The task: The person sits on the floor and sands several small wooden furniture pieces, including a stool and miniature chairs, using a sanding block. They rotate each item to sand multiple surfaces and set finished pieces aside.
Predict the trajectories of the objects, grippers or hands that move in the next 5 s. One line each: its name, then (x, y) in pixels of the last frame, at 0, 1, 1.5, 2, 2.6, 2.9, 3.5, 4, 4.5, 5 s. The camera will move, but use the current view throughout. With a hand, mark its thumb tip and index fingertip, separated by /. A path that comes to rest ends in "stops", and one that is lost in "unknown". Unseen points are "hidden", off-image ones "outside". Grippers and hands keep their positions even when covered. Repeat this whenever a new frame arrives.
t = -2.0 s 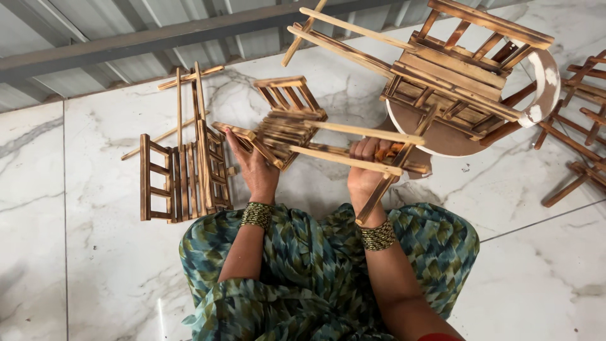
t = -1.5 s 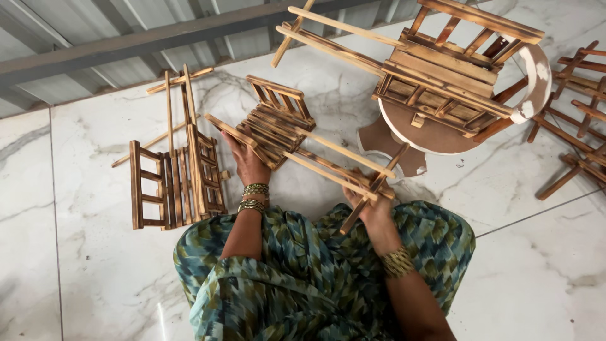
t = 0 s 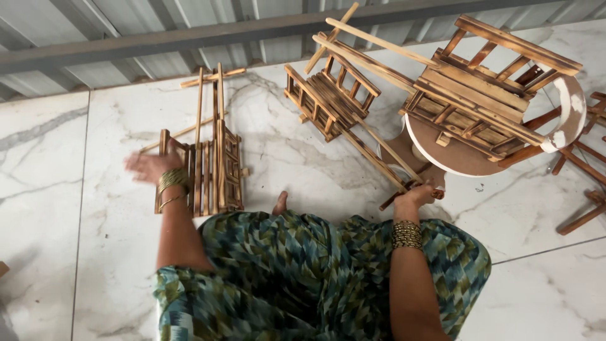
small slatted wooden toy cart: (339, 107) (331, 114) (380, 125) stops
small slatted wooden toy cart: (205, 163) (159, 163) (245, 109) (316, 133) (329, 149) (330, 154) (348, 153) (344, 144) (344, 149) (351, 146)
small orange rubbing cloth: (437, 192) (401, 170) (315, 113) (345, 150) (353, 169) (357, 177) (346, 87) (379, 98) (366, 106) (430, 78)
left hand: (176, 136)/(127, 150) (138, 181)/(132, 171) (220, 156)/(199, 135) (293, 152)/(248, 111) (308, 98)/(307, 56) (310, 106)/(314, 65) (352, 115)/(346, 95) (349, 103)/(339, 75) (353, 94)/(348, 72) (355, 100)/(347, 76)
right hand: (435, 173)/(427, 173) (402, 168)/(399, 163) (310, 128)/(314, 105) (349, 150)/(350, 137) (370, 187)/(369, 165) (384, 176)/(379, 167) (354, 68)/(345, 58) (384, 113)/(383, 107) (378, 109)/(377, 106) (434, 76)/(424, 59)

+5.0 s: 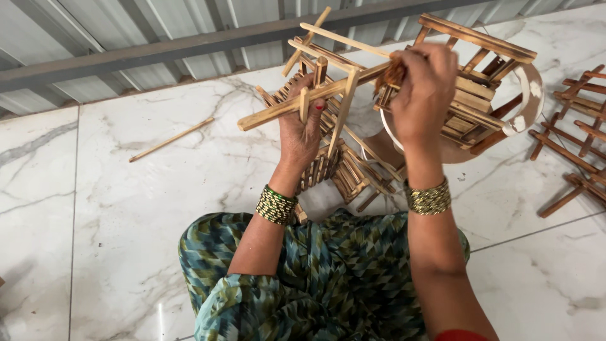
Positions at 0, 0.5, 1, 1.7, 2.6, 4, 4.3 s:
small slatted wooden toy cart: (324, 142) (324, 145) (313, 141) (308, 146) (299, 138) (306, 152) (302, 149)
small orange rubbing cloth: (391, 73) (368, 66) (342, 70) (303, 75) (301, 127) (310, 108) hidden
left hand: (324, 98)/(317, 76) (322, 95)/(316, 77) (301, 89)/(299, 56) (278, 85)/(298, 60) (267, 88)/(301, 58) (285, 99)/(308, 90) (287, 100)/(305, 91)
right hand: (395, 71)/(384, 56) (358, 90)/(354, 88) (333, 97)/(331, 93) (314, 80)/(311, 70) (302, 133)/(300, 128) (326, 107)/(329, 101) (310, 106)/(308, 95)

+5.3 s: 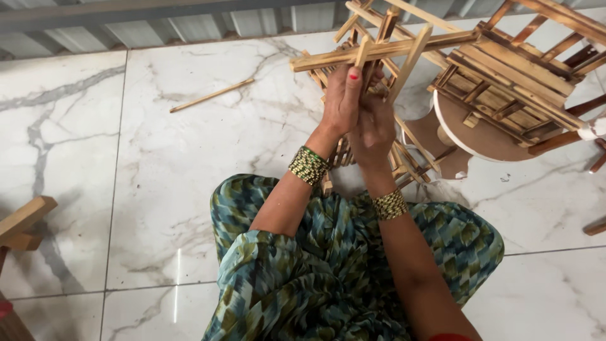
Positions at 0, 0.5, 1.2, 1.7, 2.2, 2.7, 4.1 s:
small slatted wooden toy cart: (358, 104) (364, 123) (369, 128) (366, 122) (367, 128) (366, 121) (366, 121)
small orange rubbing cloth: hidden (391, 128) (395, 146) (383, 122) (389, 140) (379, 131) (375, 125)
left hand: (353, 72)/(372, 64) (353, 72)/(372, 64) (359, 77)/(373, 76) (362, 71)/(375, 66) (359, 77)/(375, 77) (361, 82)/(372, 65) (353, 86)/(367, 79)
right hand: (354, 108)/(355, 102) (388, 122)/(391, 120) (398, 142)/(398, 137) (389, 116)/(387, 115) (396, 136)/(394, 133) (382, 124)/(382, 120) (387, 109)/(396, 111)

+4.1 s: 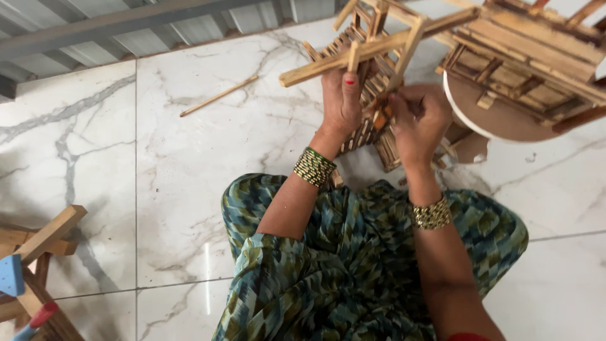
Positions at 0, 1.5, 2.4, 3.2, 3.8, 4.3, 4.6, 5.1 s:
small slatted wooden toy cart: (369, 112) (364, 113) (364, 120) (369, 116) (354, 124) (350, 126) (350, 125) (348, 109)
small orange rubbing cloth: (383, 114) (402, 66) (394, 85) (419, 68) (390, 77) (395, 73) (394, 77) (371, 91)
left hand: (350, 77)/(369, 66) (342, 91)/(352, 61) (339, 99)/(358, 75) (340, 97)/(351, 68) (288, 193)/(301, 170) unknown
right hand: (394, 95)/(403, 96) (413, 51)/(424, 34) (426, 70)/(434, 70) (397, 51)/(409, 33) (370, 62)/(376, 43) (377, 62)/(385, 40) (381, 63)/(391, 41) (370, 85)/(381, 66)

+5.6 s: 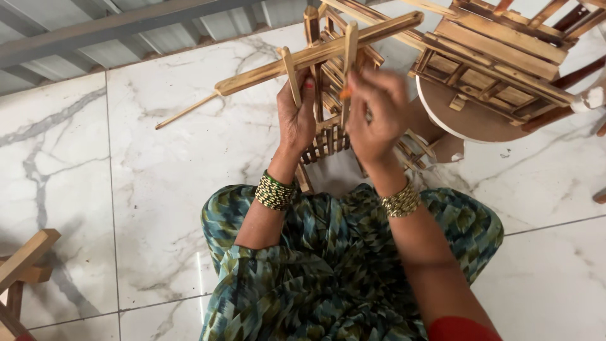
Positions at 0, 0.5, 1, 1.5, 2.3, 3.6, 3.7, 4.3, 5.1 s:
small orange rubbing cloth: (348, 87) (374, 43) (347, 73) hidden hidden (353, 26) (321, 30) (369, 28) (342, 97)
left hand: (309, 80)/(316, 66) (311, 77)/(318, 66) (308, 81)/(316, 71) (308, 83)/(314, 75) (308, 81)/(312, 78) (327, 74)/(323, 69) (326, 75)/(321, 70) (322, 74)/(318, 70) (320, 75)/(313, 70)
right hand: (354, 80)/(352, 74) (379, 50)/(381, 38) (353, 66)/(352, 54) (340, 105)/(344, 102) (343, 88)/(345, 87) (374, 2)/outside (351, 17)/outside (397, 28)/(383, 20) (347, 93)/(348, 87)

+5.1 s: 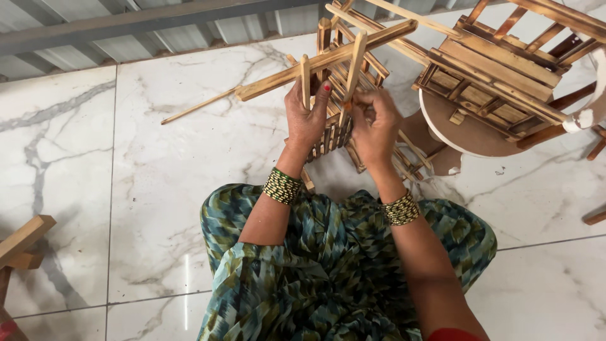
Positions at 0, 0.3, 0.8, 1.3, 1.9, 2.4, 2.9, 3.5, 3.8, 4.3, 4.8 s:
small slatted wooden toy cart: (333, 118) (335, 116) (333, 119) (329, 111) (330, 106) (325, 112) (319, 110) (323, 110) stops
small orange rubbing cloth: (348, 105) (356, 74) (340, 116) (331, 127) (332, 116) (343, 88) (338, 117) (358, 130) (353, 113) (362, 106) hidden
left hand: (329, 82)/(323, 78) (331, 82)/(325, 77) (330, 85)/(325, 80) (320, 92)/(325, 79) (303, 93)/(324, 69) (292, 85)/(318, 62) (287, 71)/(320, 53) (288, 73)/(321, 53) (291, 70)/(321, 52) (290, 73)/(321, 53) (297, 84)/(301, 58)
right hand: (354, 102)/(355, 95) (361, 83)/(365, 81) (345, 110)/(350, 112) (335, 125)/(336, 121) (314, 126)/(315, 119) (349, 93)/(351, 89) (345, 105)/(338, 99) (362, 141)/(355, 138) (359, 108)/(353, 106) (364, 101)/(360, 97) (363, 124)/(359, 112)

